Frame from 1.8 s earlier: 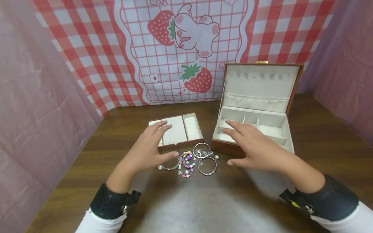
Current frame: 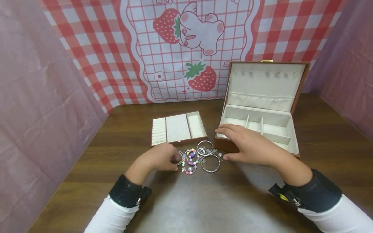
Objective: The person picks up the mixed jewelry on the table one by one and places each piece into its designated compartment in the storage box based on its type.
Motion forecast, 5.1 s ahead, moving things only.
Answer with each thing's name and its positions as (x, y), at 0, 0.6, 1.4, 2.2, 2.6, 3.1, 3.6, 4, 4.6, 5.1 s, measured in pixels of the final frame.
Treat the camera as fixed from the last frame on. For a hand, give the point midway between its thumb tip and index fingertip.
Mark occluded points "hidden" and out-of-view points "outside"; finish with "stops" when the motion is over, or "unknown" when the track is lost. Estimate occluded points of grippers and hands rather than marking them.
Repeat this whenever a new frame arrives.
silver bangle with pearl charm: (177, 159) (174, 156) (184, 138) (201, 128) (208, 126) (210, 126) (216, 122) (229, 111) (246, 93) (239, 96)
left hand: (180, 166) (176, 163) (186, 145) (200, 136) (204, 134) (207, 132) (211, 132) (216, 131) (226, 127) (222, 130)
right hand: (222, 143) (221, 145) (221, 139) (218, 119) (218, 119) (221, 119) (226, 115) (240, 103) (255, 86) (246, 89)

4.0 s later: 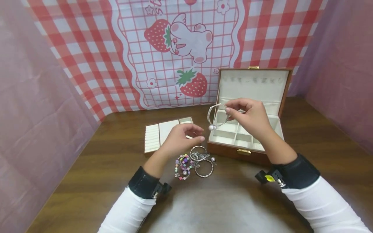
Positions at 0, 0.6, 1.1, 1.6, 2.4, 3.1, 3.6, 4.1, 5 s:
silver bangle with pearl charm: (217, 115) (233, 98) (228, 100) (229, 114) (226, 126) stops
left hand: (207, 135) (217, 131) (214, 134) (214, 134) (215, 135) (214, 135) (214, 135) (212, 134) (197, 144)
right hand: (229, 107) (243, 91) (235, 93) (232, 107) (230, 116) (237, 114) (233, 116) (227, 126) (215, 146)

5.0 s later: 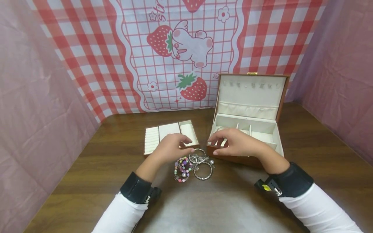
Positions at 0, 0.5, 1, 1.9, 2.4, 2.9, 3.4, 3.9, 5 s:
colorful beaded necklace: (183, 169) (183, 169) (183, 169) (182, 167) (182, 161) (181, 150) (183, 140) (199, 144) (224, 142)
left hand: (196, 146) (188, 155) (185, 158) (183, 159) (186, 148) (187, 134) (195, 121) (213, 124) (221, 125)
right hand: (215, 148) (210, 158) (210, 159) (210, 158) (209, 156) (210, 155) (211, 148) (215, 129) (225, 120)

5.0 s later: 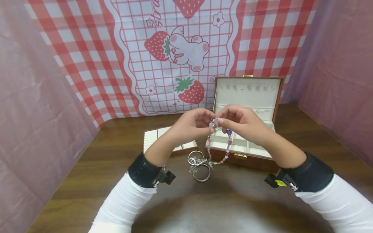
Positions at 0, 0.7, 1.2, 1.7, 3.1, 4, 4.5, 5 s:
colorful beaded necklace: (219, 142) (250, 116) (254, 100) (249, 96) (247, 104) (249, 106) (247, 105) (245, 105)
left hand: (218, 126) (213, 135) (213, 140) stops
right hand: (221, 121) (245, 91) (252, 78) (247, 73) (253, 85) (255, 94) unknown

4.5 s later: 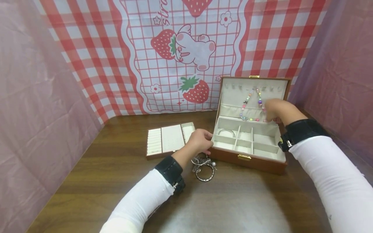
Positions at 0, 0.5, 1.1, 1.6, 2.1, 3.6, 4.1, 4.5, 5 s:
colorful beaded necklace: (253, 106) (251, 106) (249, 104) (252, 107) (251, 105) (252, 98) stops
left hand: (215, 140) (215, 141) (215, 141) (217, 138) (242, 113) (245, 107) (247, 106) (244, 109) (243, 110)

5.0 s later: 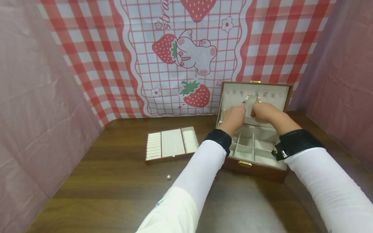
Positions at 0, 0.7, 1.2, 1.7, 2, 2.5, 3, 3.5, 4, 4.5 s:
left hand: (244, 114) (243, 115) (243, 115) (237, 121) (226, 128) (199, 139) (190, 155) stops

